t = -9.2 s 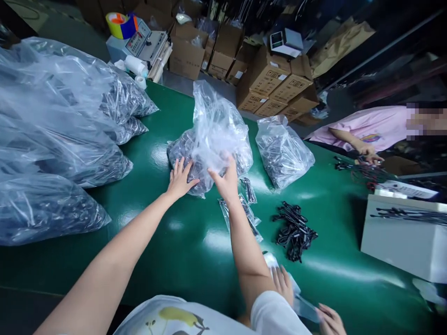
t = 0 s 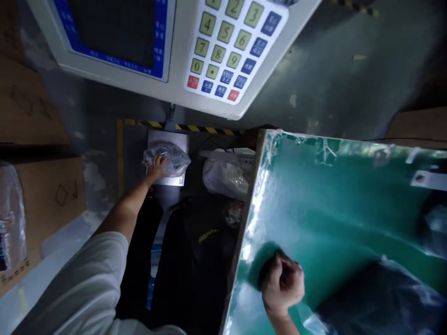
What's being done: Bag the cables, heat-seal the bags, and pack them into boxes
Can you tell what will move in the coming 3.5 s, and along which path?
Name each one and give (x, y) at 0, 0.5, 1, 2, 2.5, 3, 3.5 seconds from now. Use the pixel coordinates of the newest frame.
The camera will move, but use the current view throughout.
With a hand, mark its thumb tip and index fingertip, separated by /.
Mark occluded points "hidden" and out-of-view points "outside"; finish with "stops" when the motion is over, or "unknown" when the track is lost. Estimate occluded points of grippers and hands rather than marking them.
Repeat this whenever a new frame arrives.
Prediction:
clear bag of black cables: (168, 159) (165, 159) (156, 165) (166, 162) (239, 186) outside hidden
right hand: (274, 259)/(274, 257) (276, 261)/(278, 262) (273, 259)/(270, 253) (276, 258)/(271, 254) (273, 254)/(263, 243) outside/(294, 315) outside

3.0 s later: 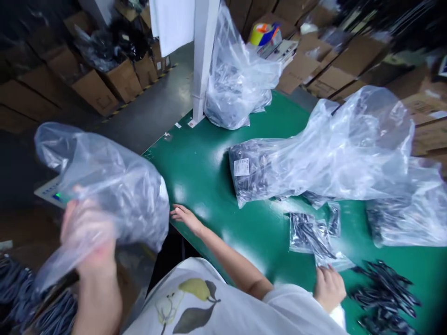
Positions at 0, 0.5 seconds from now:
clear bag of black cables: (162, 160) (195, 105)
right hand: (175, 207)/(171, 207) (233, 212)/(227, 211)

